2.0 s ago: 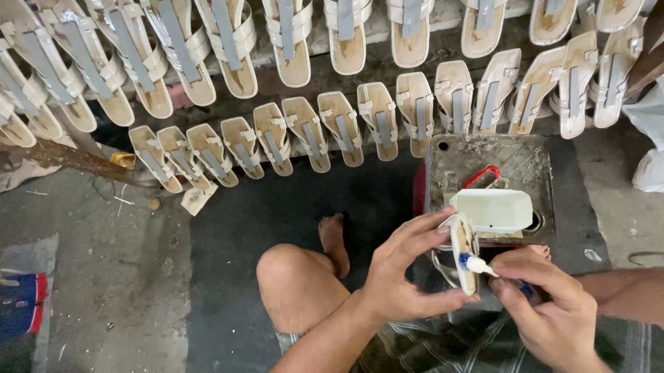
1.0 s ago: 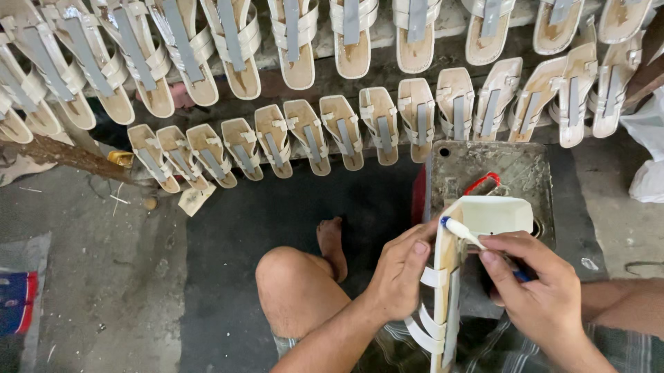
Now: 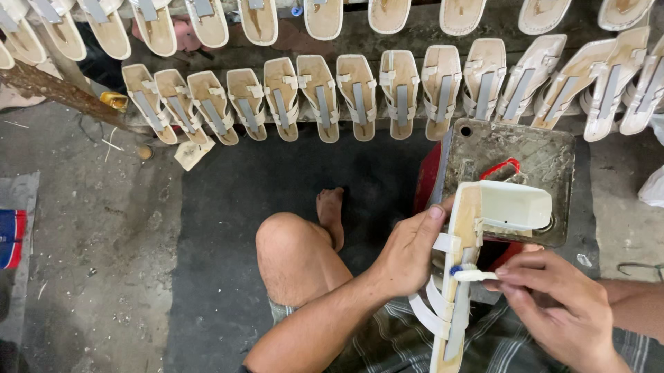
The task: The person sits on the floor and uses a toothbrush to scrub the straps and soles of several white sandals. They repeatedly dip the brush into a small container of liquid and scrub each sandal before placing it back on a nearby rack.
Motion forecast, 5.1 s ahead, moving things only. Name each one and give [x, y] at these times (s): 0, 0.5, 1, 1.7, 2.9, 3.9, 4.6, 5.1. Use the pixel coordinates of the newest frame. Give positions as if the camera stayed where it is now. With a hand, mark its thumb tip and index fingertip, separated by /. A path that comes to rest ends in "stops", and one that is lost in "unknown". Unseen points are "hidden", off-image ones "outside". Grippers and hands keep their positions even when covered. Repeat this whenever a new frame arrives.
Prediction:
white and blue toothbrush: [500, 277] [521, 245] [531, 305] [519, 212] [520, 200] [489, 243] [481, 267] [485, 261]
white strappy sandal: [454, 280] [458, 285] [437, 230] [404, 172] [462, 215] [453, 204] [442, 197] [443, 199]
left hand: [436, 208]/[463, 196] [448, 222]/[477, 222] [375, 184]/[415, 171] [372, 176]/[417, 174] [437, 209]/[464, 197] [430, 202]/[450, 179] [422, 197]/[439, 169] [427, 199]/[444, 168]
right hand: [506, 283]/[506, 270] [525, 250]/[527, 237] [472, 311]/[466, 290] [522, 222]/[519, 206] [524, 208]/[524, 191] [491, 250]/[488, 235] [487, 271]/[485, 258] [489, 266]/[489, 253]

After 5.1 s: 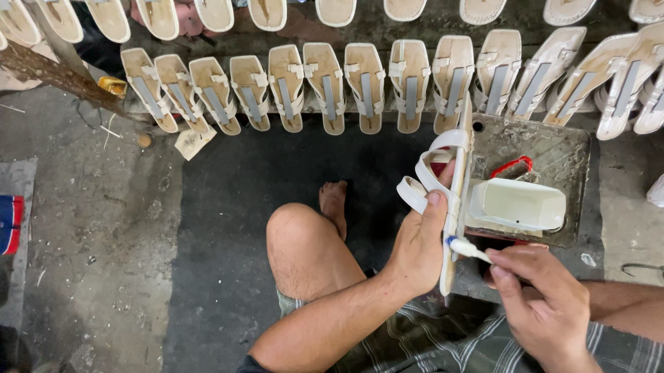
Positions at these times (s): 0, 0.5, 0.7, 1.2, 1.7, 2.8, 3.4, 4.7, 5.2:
white and blue toothbrush: [494, 261] [484, 304] [591, 254] [546, 212] [575, 237] [506, 276] [517, 223] [528, 250] [540, 249]
white strappy sandal: [452, 197] [449, 194] [488, 193] [441, 189] [447, 202] [468, 217] [482, 252] [471, 275] [480, 274]
left hand: [437, 196]/[454, 164] [424, 178]/[472, 190] [475, 249]/[456, 214] [463, 223]/[410, 153] [463, 226]/[437, 174] [470, 239]/[469, 211] [481, 266]/[481, 191] [467, 242]/[477, 184] [470, 254]/[468, 222]
right hand: [498, 265]/[499, 253] [463, 275]/[490, 262] [528, 225]/[556, 225] [538, 212]/[536, 195] [582, 241]/[579, 230] [510, 282]/[506, 265] [520, 232]/[518, 213] [537, 259]/[532, 244] [539, 258]/[538, 242]

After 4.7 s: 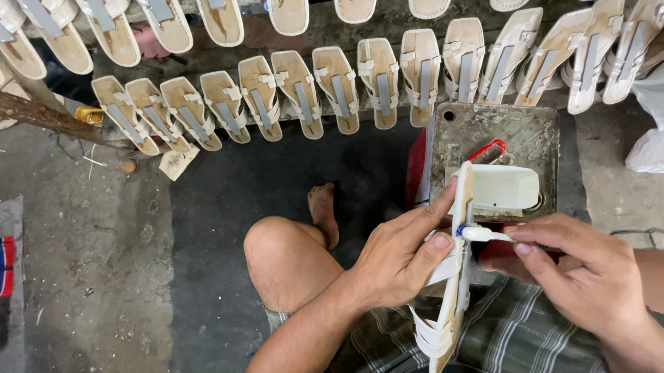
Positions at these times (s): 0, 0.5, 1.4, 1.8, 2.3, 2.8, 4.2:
white and blue toothbrush: [514, 238] [526, 236] [510, 238] [513, 266] [507, 263] [518, 286] [510, 303]
white strappy sandal: [453, 269] [466, 268] [468, 268] [461, 259] [459, 257] [452, 245] [446, 243]
left hand: [446, 237]/[452, 178] [453, 249]/[451, 217] [452, 248]/[459, 252] [444, 233]/[456, 234] [443, 230]/[453, 226] [438, 225]/[445, 221] [424, 210]/[433, 217]
right hand: [523, 247]/[516, 232] [526, 245]/[523, 229] [514, 244]/[512, 230] [511, 267]/[511, 252] [503, 268]/[509, 253] [513, 290]/[516, 275] [508, 308]/[505, 293]

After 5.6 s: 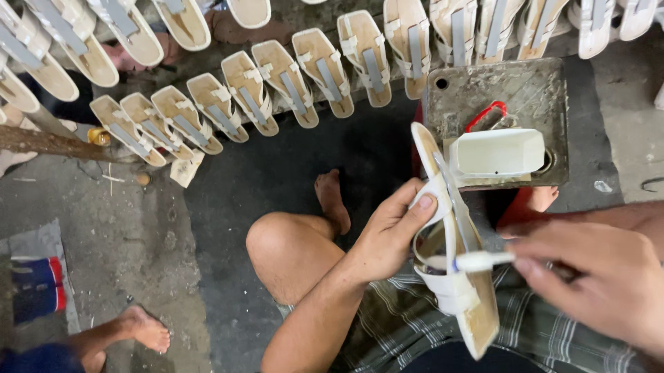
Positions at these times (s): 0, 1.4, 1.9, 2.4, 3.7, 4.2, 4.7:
white and blue toothbrush: [519, 257] hidden hidden hidden [564, 153] [529, 229] [523, 226]
white strappy sandal: hidden hidden hidden hidden [412, 170] [441, 179] [444, 179]
left hand: [430, 200]/[445, 207] [459, 184]/[452, 186] [457, 179]/[447, 176] [449, 184]/[438, 169] [432, 202]/[382, 134] [461, 226]/[435, 207] [458, 226]/[457, 224]

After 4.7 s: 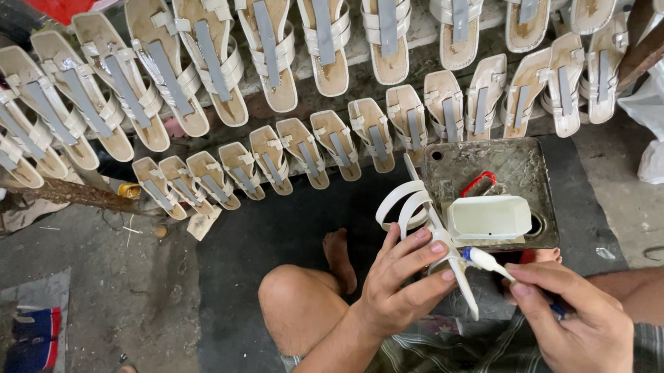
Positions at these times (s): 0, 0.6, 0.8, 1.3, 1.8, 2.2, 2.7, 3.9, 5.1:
white and blue toothbrush: [516, 280] [500, 288] [502, 293] [502, 296] [504, 289] [509, 287] [511, 286] [523, 270] [500, 295]
white strappy sandal: [438, 234] [439, 238] [440, 245] [448, 264] [451, 277] [457, 295] [461, 307] [449, 304] [447, 302]
left hand: [455, 279]/[451, 276] [459, 287]/[442, 270] [461, 291]/[439, 261] [462, 307]/[434, 243] [463, 326]/[435, 241] [460, 334]/[442, 241] [457, 331]/[443, 240] [409, 238]/[450, 243] [419, 254]/[430, 222]
right hand: [516, 284]/[516, 266] [503, 294]/[498, 276] [505, 297]/[501, 280] [506, 299]/[502, 284] [505, 292]/[501, 277] [511, 290]/[508, 274] [515, 291]/[512, 275] [529, 282]/[519, 265] [501, 297]/[497, 280]

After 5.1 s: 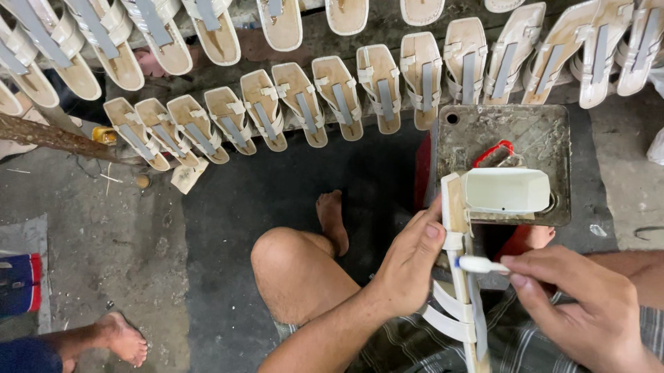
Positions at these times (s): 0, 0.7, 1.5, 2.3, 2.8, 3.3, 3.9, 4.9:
white and blue toothbrush: [515, 271] [511, 243] [542, 247] [549, 180] [549, 222] [509, 216] [502, 228] [495, 259]
white strappy sandal: [462, 278] [462, 289] [470, 167] [418, 185] [446, 207] [454, 215] [451, 210] [440, 205]
left hand: [437, 225]/[447, 190] [427, 237]/[465, 218] [396, 202]/[437, 207] [390, 189]/[426, 178] [415, 208]/[436, 182] [430, 219]/[453, 190] [424, 214]/[449, 183] [424, 212]/[442, 177]
right hand: [515, 273]/[513, 255] [512, 251]/[508, 235] [493, 260]/[487, 242] [524, 190]/[512, 180] [545, 232]/[537, 211] [505, 215]/[505, 202] [498, 232]/[498, 218] [496, 263]/[496, 246]

